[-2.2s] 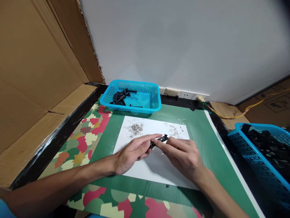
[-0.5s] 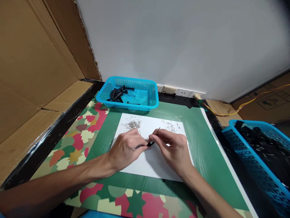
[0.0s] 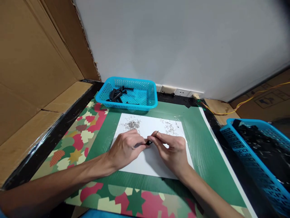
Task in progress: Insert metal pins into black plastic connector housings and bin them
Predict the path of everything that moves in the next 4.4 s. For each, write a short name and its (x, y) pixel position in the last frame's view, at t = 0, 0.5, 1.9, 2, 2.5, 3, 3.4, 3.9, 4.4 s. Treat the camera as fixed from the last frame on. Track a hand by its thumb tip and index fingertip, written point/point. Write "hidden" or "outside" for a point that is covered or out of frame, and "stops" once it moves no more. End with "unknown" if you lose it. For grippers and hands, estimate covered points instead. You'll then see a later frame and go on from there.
black plastic connector housing: (148, 143) (149, 134) (148, 128) (149, 128) (149, 129) (149, 129) (150, 130) (150, 134) (145, 156)
thin metal rod tool: (157, 133) (174, 129) (171, 131) (171, 133) (168, 131) (163, 134) (160, 139) (166, 133) hidden
left hand: (145, 143)/(145, 148) (146, 136)/(147, 132) (144, 136)/(146, 132) (145, 136)/(146, 132) (145, 136)/(147, 133) (146, 137)/(148, 133) (146, 137)/(149, 135) (147, 135)/(151, 137) (152, 139)/(148, 147)
right hand: (151, 137)/(150, 145) (172, 129)/(172, 134) (169, 132)/(167, 136) (168, 133)/(167, 137) (168, 132)/(167, 135) (161, 139)/(161, 138) (159, 141)/(159, 143) (162, 134)/(161, 135) (156, 149)/(155, 150)

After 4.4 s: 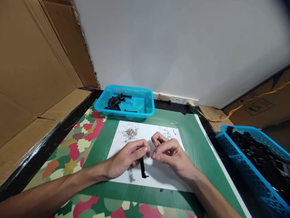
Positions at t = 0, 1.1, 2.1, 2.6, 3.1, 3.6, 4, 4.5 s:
black plastic connector housing: (143, 165) (141, 167) (127, 125) (126, 126) (127, 126) (128, 126) (129, 126) (136, 133)
thin metal rod tool: hidden (170, 148) (148, 143) (141, 141) (142, 139) (140, 140) (145, 135) (146, 133)
left hand: (149, 147)/(146, 156) (150, 151)/(145, 155) (125, 125)/(128, 126) (125, 125)/(128, 128) (126, 125)/(129, 128) (127, 125)/(129, 128) (129, 126)/(131, 129) (140, 135)/(141, 136)
right hand: (154, 158)/(153, 159) (150, 152)/(148, 150) (148, 141)/(145, 141) (142, 142)/(137, 142) (141, 140)/(138, 141) (139, 140)/(136, 142) (138, 134)/(140, 137) (140, 132)/(140, 133)

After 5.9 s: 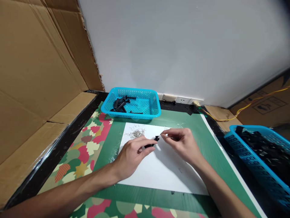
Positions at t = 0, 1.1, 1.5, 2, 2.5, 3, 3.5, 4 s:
thin metal rod tool: (165, 134) (161, 140) (161, 140) (161, 141) (163, 140) (165, 131) (163, 133) (162, 133)
left hand: (154, 147)/(158, 144) (155, 153)/(155, 151) (155, 151)/(156, 150) (153, 153)/(156, 152) (154, 154)/(157, 153) (153, 153)/(157, 153) (152, 153)/(156, 154) (153, 152)/(156, 152)
right hand: (163, 136)/(161, 138) (160, 140)/(155, 145) (160, 139)/(154, 143) (160, 141)/(156, 147) (160, 139)/(157, 144) (162, 130)/(160, 137) (160, 131)/(159, 139) (159, 135)/(157, 141)

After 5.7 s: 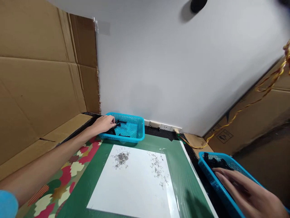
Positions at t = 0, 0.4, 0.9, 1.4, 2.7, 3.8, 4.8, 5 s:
black plastic connector housing: hidden (115, 123) (129, 143) (136, 157) (135, 158) (132, 167) (139, 177) (138, 183)
left hand: (116, 123)/(115, 123) (119, 122)/(118, 120) (131, 144)/(132, 144) (137, 165)/(138, 168) (136, 166)/(136, 168) (135, 159)/(137, 157) (134, 167)/(143, 164) (134, 169)/(142, 179)
right hand: (219, 178)/(215, 171) (161, 166)/(158, 170) (153, 168)/(153, 172) (141, 163)/(142, 165) (140, 163)/(141, 167) (141, 161)/(142, 166) (141, 167)/(144, 171) (137, 168)/(138, 175)

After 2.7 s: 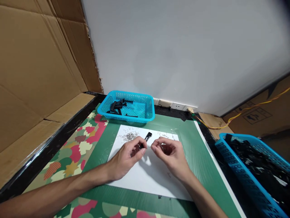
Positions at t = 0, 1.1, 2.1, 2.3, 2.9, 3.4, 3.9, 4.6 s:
black plastic connector housing: (145, 140) (142, 149) (151, 160) (150, 167) (147, 170) (145, 174) (148, 170) (148, 153)
left hand: (147, 149)/(146, 150) (145, 142)/(147, 139) (145, 151)/(155, 146) (145, 153)/(153, 162) (145, 152)/(148, 168) (146, 154)/(149, 170) (146, 152)/(148, 168) (145, 150)/(150, 153)
right hand: (151, 146)/(152, 149) (153, 144)/(154, 148) (153, 151)/(156, 154) (149, 153)/(150, 158) (148, 155)/(149, 158) (148, 158)/(147, 159) (150, 156)/(146, 158) (150, 156)/(143, 149)

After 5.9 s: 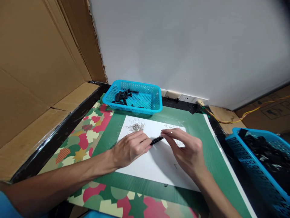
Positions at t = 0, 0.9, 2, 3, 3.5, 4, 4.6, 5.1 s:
thin metal rod tool: (167, 133) (160, 134) (171, 131) hidden hidden hidden (169, 135) (161, 136)
left hand: (150, 145)/(151, 145) (150, 146)/(150, 147) (150, 142)/(152, 140) (149, 143)/(156, 138) (150, 144)/(156, 140) (151, 147)/(158, 142) (150, 143)/(153, 143) (151, 144)/(150, 145)
right hand: (166, 135)/(161, 135) (158, 137)/(157, 143) (167, 132)/(166, 134) (167, 144)/(161, 144) (164, 142)/(160, 144) (164, 141)/(158, 144) (172, 134)/(168, 136) (158, 135)/(161, 137)

